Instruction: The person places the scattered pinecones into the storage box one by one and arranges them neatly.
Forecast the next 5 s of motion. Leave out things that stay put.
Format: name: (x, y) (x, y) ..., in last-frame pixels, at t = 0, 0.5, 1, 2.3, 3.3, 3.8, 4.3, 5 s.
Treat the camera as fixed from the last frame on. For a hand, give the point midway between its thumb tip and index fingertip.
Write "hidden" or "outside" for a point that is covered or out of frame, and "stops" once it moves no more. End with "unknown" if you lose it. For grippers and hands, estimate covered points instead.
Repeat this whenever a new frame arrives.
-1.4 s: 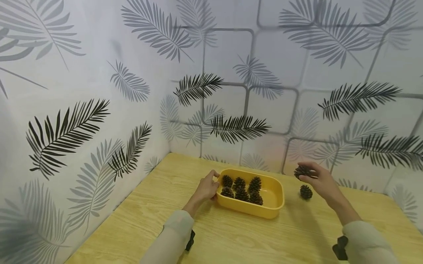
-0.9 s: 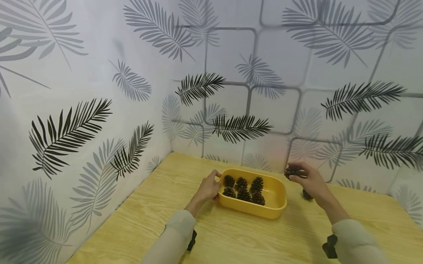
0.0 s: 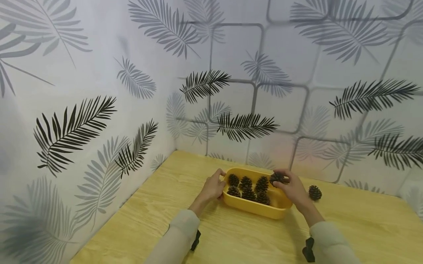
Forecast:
brown pinecone: (278, 179) (277, 179) (275, 182) (274, 188) (273, 188) (274, 189) (276, 192) (276, 192)
right hand: (269, 172) (268, 174) (269, 176) (267, 181) (267, 181) (268, 178) (274, 175) (286, 169)

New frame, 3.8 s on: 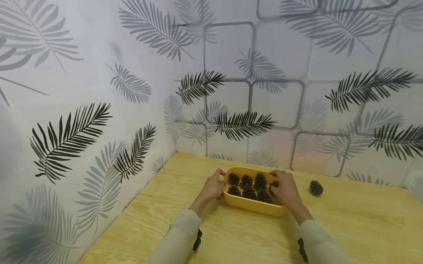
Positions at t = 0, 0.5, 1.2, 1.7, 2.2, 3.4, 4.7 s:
right hand: (267, 176) (273, 172) (285, 166) (298, 163) (310, 160) (315, 170) (304, 181)

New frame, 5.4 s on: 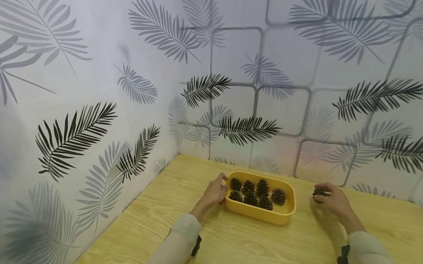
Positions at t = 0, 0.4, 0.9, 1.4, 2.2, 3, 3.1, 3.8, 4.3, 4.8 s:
brown pinecone: (320, 195) (320, 194) (322, 193) (319, 186) (298, 186) (285, 195) (284, 195) (281, 201) stops
right hand: (308, 186) (309, 184) (312, 182) (307, 176) (287, 176) (274, 186) (273, 188) (271, 194) (270, 198) (270, 200)

